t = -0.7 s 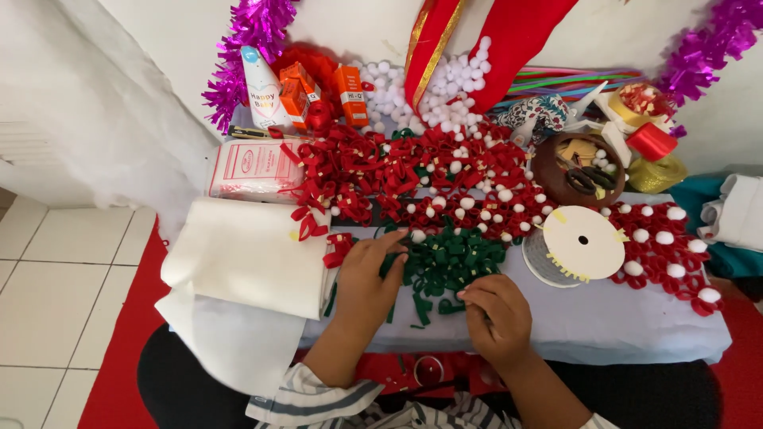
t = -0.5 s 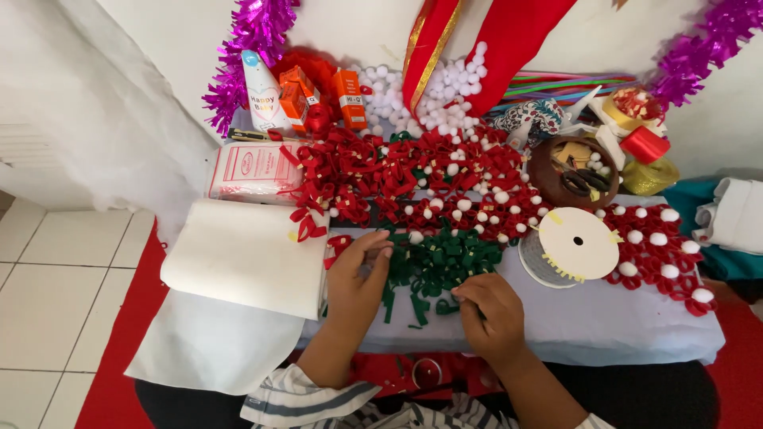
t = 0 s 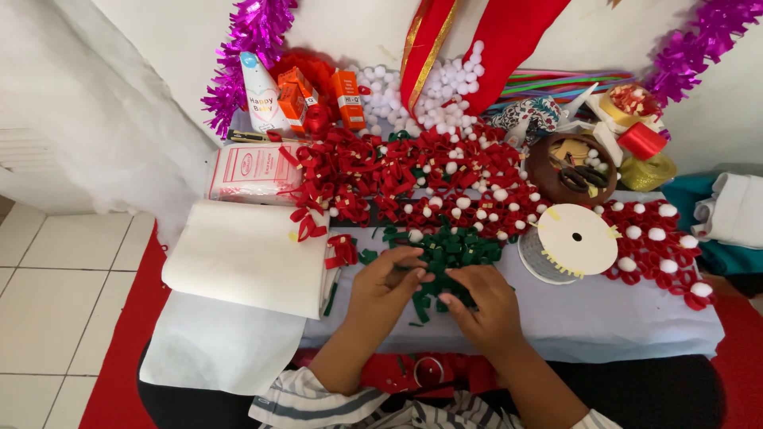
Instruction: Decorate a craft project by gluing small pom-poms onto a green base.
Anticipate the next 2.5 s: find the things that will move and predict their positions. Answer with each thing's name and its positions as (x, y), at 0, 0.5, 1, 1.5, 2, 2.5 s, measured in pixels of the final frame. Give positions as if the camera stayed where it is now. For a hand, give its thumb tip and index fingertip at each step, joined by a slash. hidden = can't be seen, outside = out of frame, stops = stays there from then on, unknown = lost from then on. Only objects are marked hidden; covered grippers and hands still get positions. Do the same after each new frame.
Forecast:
left hand: (419, 275)/(420, 255) (396, 259)/(405, 245) (442, 293)/(446, 266) (433, 280)/(438, 259) (424, 277)/(428, 259) (416, 270)/(432, 261)
right hand: (443, 295)/(447, 274) (458, 285)/(455, 284) (467, 288)/(462, 289) (464, 293)/(461, 287) (587, 274)/(594, 276) (583, 274)/(571, 278)

